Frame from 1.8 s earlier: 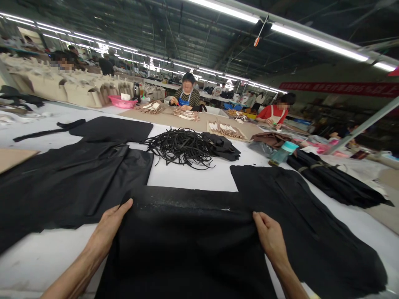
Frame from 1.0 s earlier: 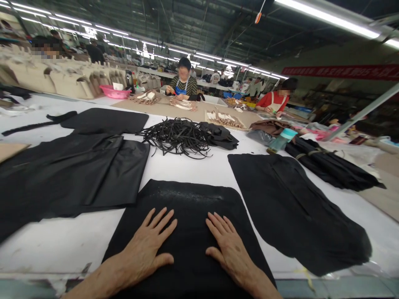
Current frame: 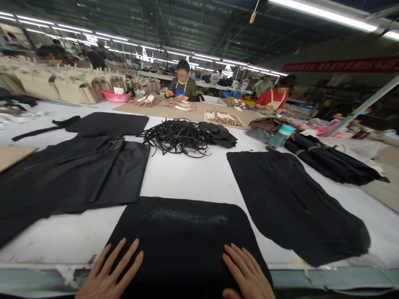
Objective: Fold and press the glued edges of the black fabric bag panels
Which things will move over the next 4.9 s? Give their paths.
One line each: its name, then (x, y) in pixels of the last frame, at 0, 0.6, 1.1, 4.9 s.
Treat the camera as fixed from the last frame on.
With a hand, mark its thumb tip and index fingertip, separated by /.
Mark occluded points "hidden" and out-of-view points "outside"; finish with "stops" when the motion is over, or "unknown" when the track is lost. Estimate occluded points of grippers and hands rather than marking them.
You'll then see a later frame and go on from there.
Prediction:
black fabric bag panel with slit: (184, 253) (184, 253) (184, 249) (191, 232)
left hand: (118, 296)/(141, 260) (172, 194)/(175, 198) (170, 196)/(171, 201) unknown
right hand: (226, 289)/(223, 258) (190, 208)/(188, 197) (190, 199)/(191, 202) (243, 208)/(232, 205)

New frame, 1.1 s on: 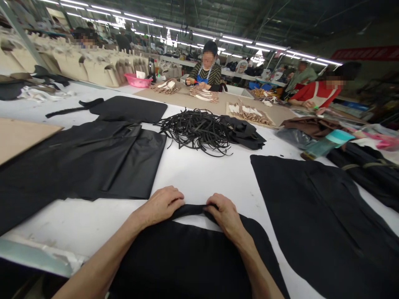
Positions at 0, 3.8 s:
black fabric bag panel with slit: (193, 262) (203, 245)
right hand: (206, 206)/(207, 210) (278, 240)/(261, 228)

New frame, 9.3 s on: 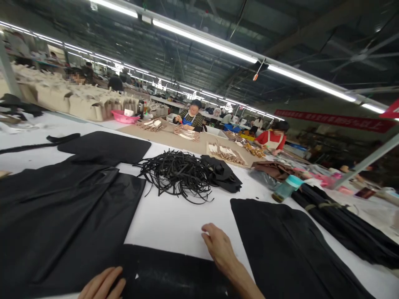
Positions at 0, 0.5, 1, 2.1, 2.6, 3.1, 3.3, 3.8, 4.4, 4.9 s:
thin black strip: hidden hidden (216, 246) outside (198, 283) (183, 297) (181, 296) (181, 293) stops
thin black strip: hidden hidden (220, 240) outside (228, 287) (218, 266) (218, 265) stops
thin black strip: hidden hidden (199, 209) (185, 246) stops
right hand: (208, 233)/(202, 233) (200, 210)/(198, 211) (232, 266)/(231, 276) outside outside/(249, 293) (232, 298)/outside (234, 296)/outside (233, 297)/outside (231, 296)/outside (230, 296)/outside

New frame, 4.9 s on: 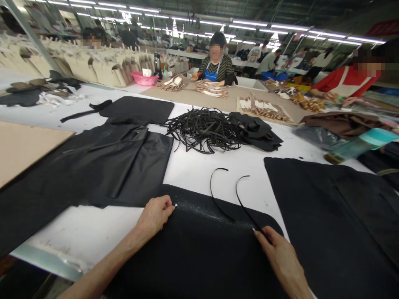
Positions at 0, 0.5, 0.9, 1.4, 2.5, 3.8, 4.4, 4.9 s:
thin black strip: (244, 208) (280, 212) (208, 276) (211, 263) (240, 251) (219, 230) (216, 213) (216, 212)
thin black strip: (212, 194) (212, 194) (212, 194) (212, 194) hidden (204, 168) stops
left hand: (173, 206)/(169, 212) (174, 205)/(177, 205) (199, 242)/(216, 231) (190, 235)/(212, 229) unknown
right hand: (257, 231)/(261, 243) (275, 228)/(276, 230) (217, 246)/(211, 230) (231, 247)/(228, 230) (283, 271)/(272, 250) (262, 240)/(259, 246) (255, 222)/(261, 235) (256, 222)/(262, 234)

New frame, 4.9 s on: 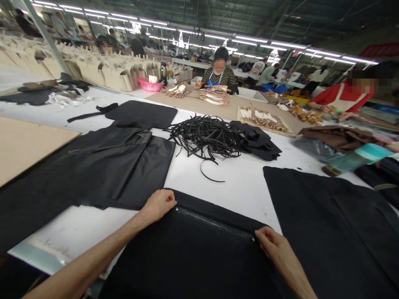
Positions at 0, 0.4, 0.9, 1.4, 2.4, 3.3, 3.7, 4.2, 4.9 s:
black fabric bag panel with slit: (201, 255) (201, 255) (201, 255) (201, 255) (201, 255) (201, 255) (201, 255) (201, 255) (205, 262)
left hand: (175, 201)/(173, 206) (174, 201)/(171, 205) (175, 209)/(182, 210) (175, 219)/(196, 211) (181, 219)/(204, 213) (164, 208)/(175, 205) (194, 228)/(208, 220) (198, 258)/(214, 249) (208, 247)/(221, 245)
right hand: (255, 230)/(261, 243) (257, 231)/(262, 243) (259, 234)/(262, 243) (261, 235)/(264, 243) (222, 236)/(210, 215) (276, 253)/(262, 246) (224, 234)/(215, 219) (223, 214)/(219, 208) (244, 208)/(240, 210)

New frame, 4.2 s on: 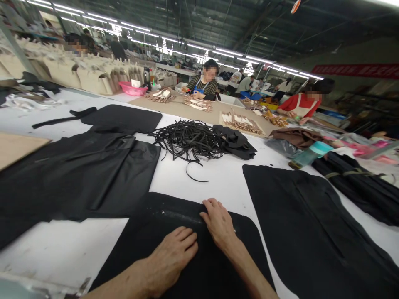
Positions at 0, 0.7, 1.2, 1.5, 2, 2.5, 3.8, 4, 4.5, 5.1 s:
black fabric bag panel with slit: (190, 252) (191, 258) (194, 262) (187, 257) (192, 256) (188, 260) stops
left hand: (184, 256)/(200, 244) (193, 243)/(206, 240) unknown
right hand: (207, 211)/(203, 206) (224, 202)/(221, 205) (230, 203)/(228, 209) (227, 214)/(220, 207) (228, 235)/(223, 240) (195, 231)/(189, 231) (194, 233)/(188, 230) (203, 239)/(197, 234) (232, 249)/(224, 241) (246, 254)/(234, 238)

